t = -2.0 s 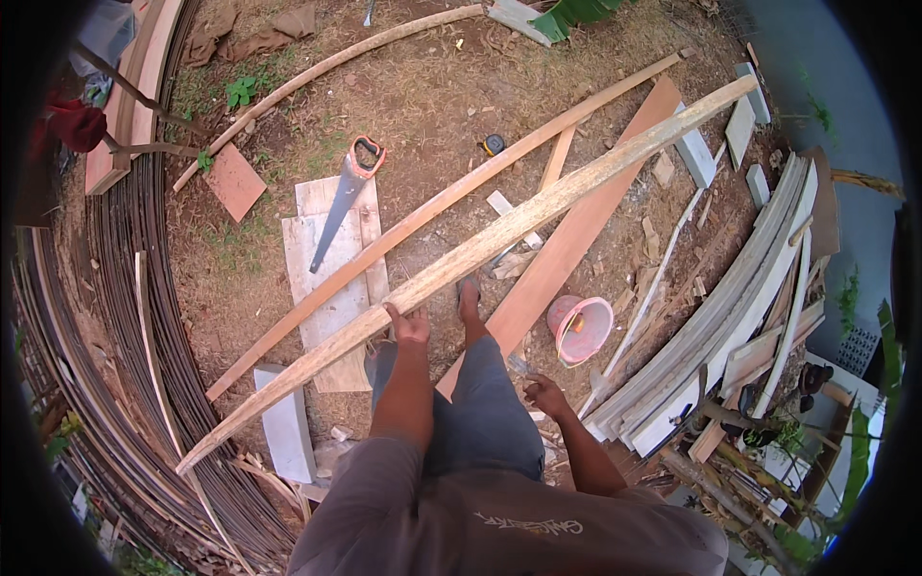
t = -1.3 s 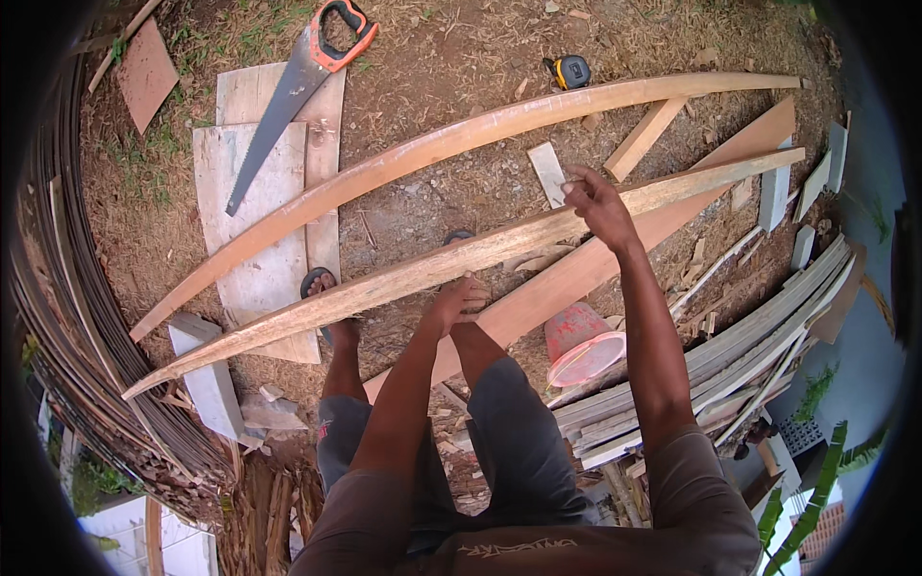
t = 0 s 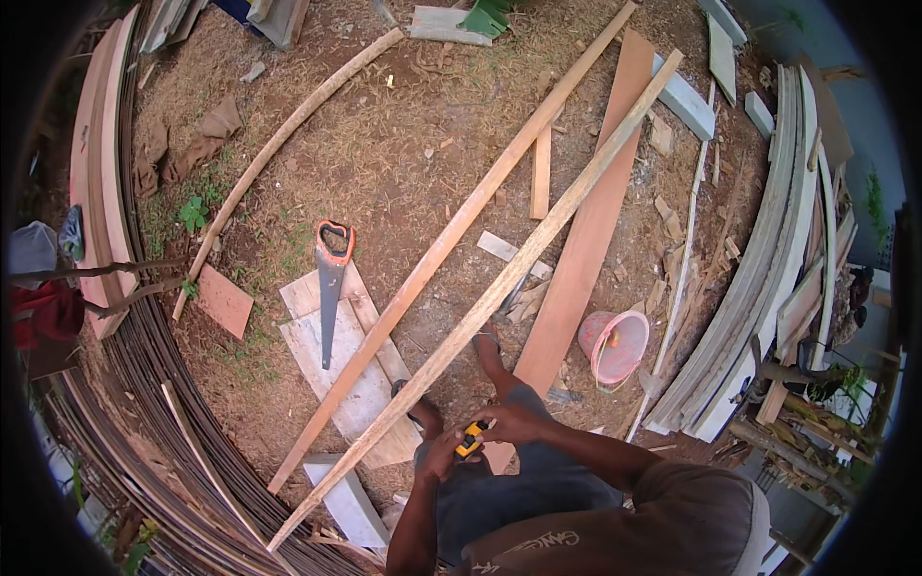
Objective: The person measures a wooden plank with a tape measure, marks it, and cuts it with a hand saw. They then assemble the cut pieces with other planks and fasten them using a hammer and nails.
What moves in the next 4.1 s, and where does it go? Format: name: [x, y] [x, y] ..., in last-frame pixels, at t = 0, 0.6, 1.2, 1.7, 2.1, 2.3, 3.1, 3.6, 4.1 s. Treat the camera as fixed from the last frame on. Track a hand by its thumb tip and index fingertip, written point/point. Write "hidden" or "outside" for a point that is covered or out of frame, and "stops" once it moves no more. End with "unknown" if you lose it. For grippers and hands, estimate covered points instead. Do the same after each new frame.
yellow and black tape measure: [470, 439] [410, 513] [408, 537] [365, 551] outside [352, 555] outside [386, 512] [372, 561]
left hand: [461, 431]/[473, 423] [378, 535]/[415, 492] outside/[414, 557] outside/[362, 539] outside/[352, 557] [377, 575]/[367, 545] outside/[342, 575] [419, 565]/[409, 527] outside/[396, 549]
right hand: [482, 441]/[476, 425] [448, 532]/[434, 511] [423, 562]/[427, 551] [578, 513]/[587, 495] [816, 299]/[798, 277] [611, 454]/[615, 375] [649, 334]/[634, 339] [472, 484]/[458, 471] [616, 267]/[602, 266]

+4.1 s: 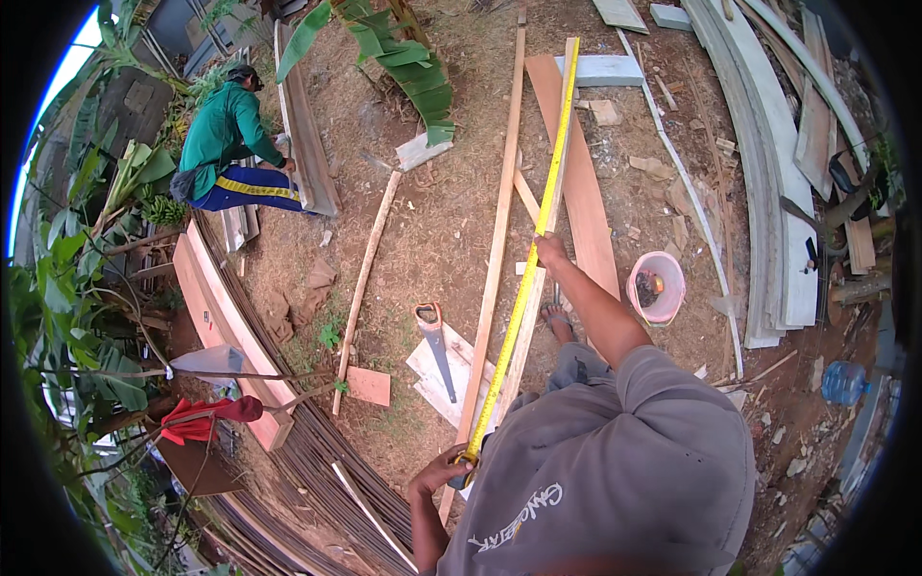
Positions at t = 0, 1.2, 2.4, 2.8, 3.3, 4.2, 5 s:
yellow and black tape measure: [462, 469] [526, 328] [510, 392] [486, 462] [479, 514] [508, 518] [470, 555]
left hand: [475, 466]/[470, 447] [541, 308]/[529, 313] [530, 376]/[516, 371] [499, 458]/[498, 447] [486, 506]/[485, 501] [508, 518]/[509, 513] [467, 554]/[471, 550]
right hand: [533, 234]/[529, 239] [547, 214]/[547, 208] [559, 302]/[557, 303] [568, 403]/[572, 398] [555, 474]/[563, 465] [581, 451]/[585, 445] [515, 526]/[523, 519]

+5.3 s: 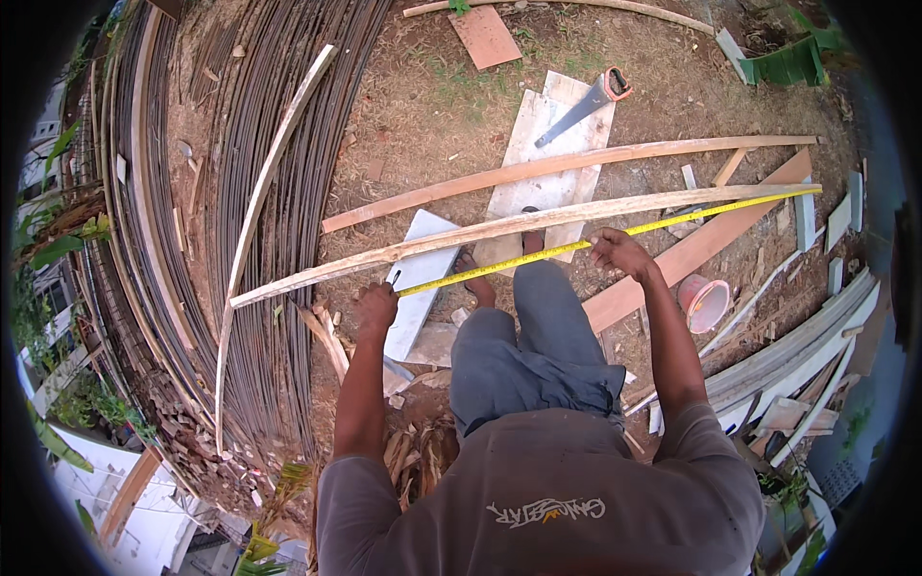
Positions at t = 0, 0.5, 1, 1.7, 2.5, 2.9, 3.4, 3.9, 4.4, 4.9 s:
long pale wooden plank: [555, 216] [555, 216] [555, 216] [555, 216] [555, 216] [555, 216] [495, 231] [514, 226] [524, 228] [487, 244]
yellow and black tape measure: [386, 297] [398, 287] [401, 300] [352, 277] [311, 276] [318, 275] [302, 277] [299, 279] [329, 263] [330, 283]
hand saw with orange handle: [588, 105] [588, 105] [584, 107] [680, 158] [486, 298] [528, 306] [519, 301] stops
left hand: [394, 294]/[388, 294] [408, 285]/[404, 285] [412, 297]/[408, 297] [363, 274]/[357, 276] [316, 274]/[314, 273] [325, 273]/[322, 273] [312, 272]/[308, 274] [309, 274]/[305, 275] [340, 259]/[333, 258] [340, 278]/[335, 279]
right hand: [591, 242]/[589, 246] [551, 145]/[554, 150] [558, 124]/[557, 128] [668, 255]/[664, 251] [488, 320]/[481, 322] [516, 353]/[527, 356] [505, 234]/[505, 228] [509, 227]/[512, 219] [575, 219]/[574, 215] [548, 211]/[565, 202]

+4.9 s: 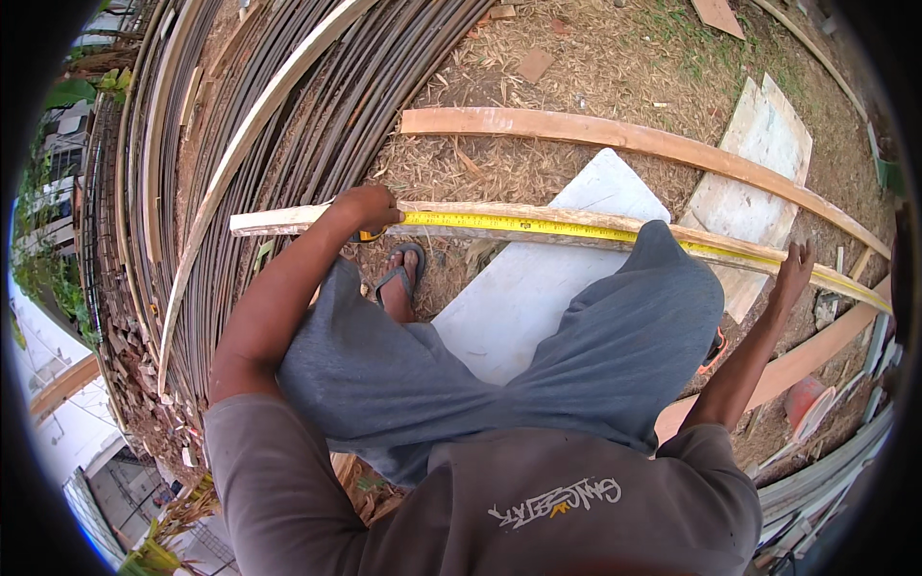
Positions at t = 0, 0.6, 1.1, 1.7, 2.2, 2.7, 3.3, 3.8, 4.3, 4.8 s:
long pale wooden plank: [735, 252] [356, 254] stops
yellow and black tape measure: [375, 223] [379, 219] [342, 228] [346, 219] [341, 223] [340, 225] [347, 227] [397, 287] [416, 289] [414, 300]
left hand: [399, 219]/[387, 218] [394, 214]/[382, 211] [360, 227]/[346, 217] [357, 216]/[349, 211] [357, 212]/[350, 210] [353, 208]/[353, 210] [360, 226]/[355, 221] [424, 286]/[420, 282] [443, 275]/[447, 272] [445, 290]/[439, 287]
right hand: [794, 238]/[806, 235] [528, 178]/[533, 147] [504, 185]/[501, 157] [442, 204]/[444, 180] [397, 205]/[405, 199] [398, 206]/[409, 203] stops

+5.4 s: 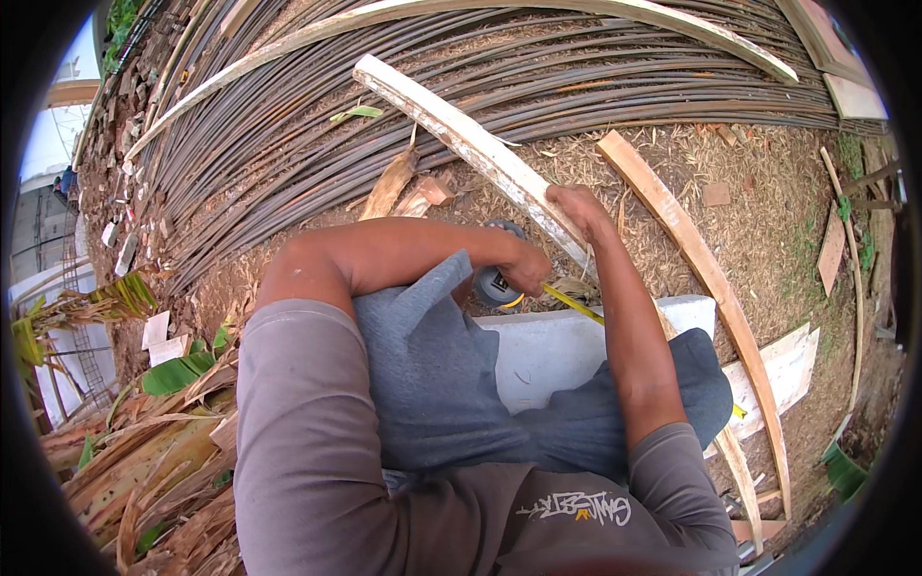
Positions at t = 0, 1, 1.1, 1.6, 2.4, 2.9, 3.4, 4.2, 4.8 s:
long pale wooden plank: [663, 323] [663, 323] [663, 323] [663, 323] [732, 409] [770, 409] [764, 409] [763, 417] [776, 380]
yellow and black tape measure: [500, 287] hidden hidden hidden [431, 221] stops
left hand: [534, 295]/[521, 285] [541, 191]/[536, 177] [542, 193]/[532, 183] [545, 197]/[526, 185] [518, 184]/[506, 168] [672, 252]/[654, 228] [663, 251]/[646, 229] [667, 251]/[652, 224] [672, 268]/[653, 243]
right hand: [548, 196]/[548, 203] [551, 197]/[552, 204] [552, 198]/[551, 205] [551, 199]/[548, 205] [680, 413]/[710, 394] [662, 460]/[688, 460] [580, 469]/[593, 478] [672, 455]/[668, 448] [610, 382]/[594, 375]

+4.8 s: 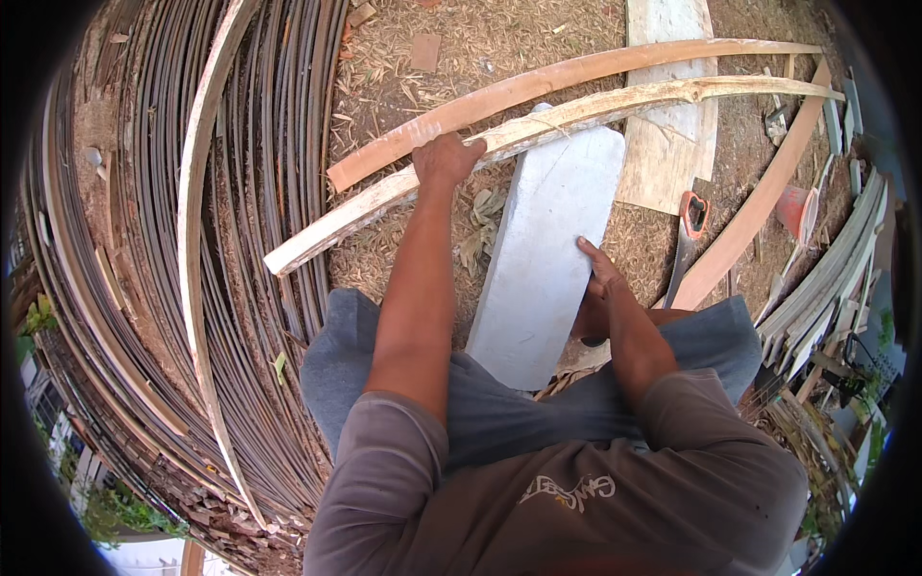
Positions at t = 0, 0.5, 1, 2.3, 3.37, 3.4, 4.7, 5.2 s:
long pale wooden plank: [663, 94] [710, 83] [694, 119] [704, 88] [704, 91] [712, 90] [728, 101] [723, 96]
hand saw with orange handle: [687, 245] [687, 245] [687, 245] [687, 245] [637, 233] [628, 239] [745, 340] [786, 356]
white rectangular block: [545, 256] [556, 260] [524, 244] [546, 265] [602, 331] stops
left hand: [485, 148]/[455, 150] [510, 128]/[466, 126] [515, 174]/[482, 140] [491, 129]/[458, 115] [466, 118]/[445, 109] [464, 117]/[441, 107] [488, 110]/[452, 101] [481, 107]/[443, 100]
right hand: [576, 240]/[568, 239] [554, 244]/[611, 227] [502, 247]/[566, 218] [521, 235]/[563, 217] [639, 201]/[655, 197] [631, 209]/[643, 201] [744, 376]/[742, 380] [780, 436]/[785, 425]

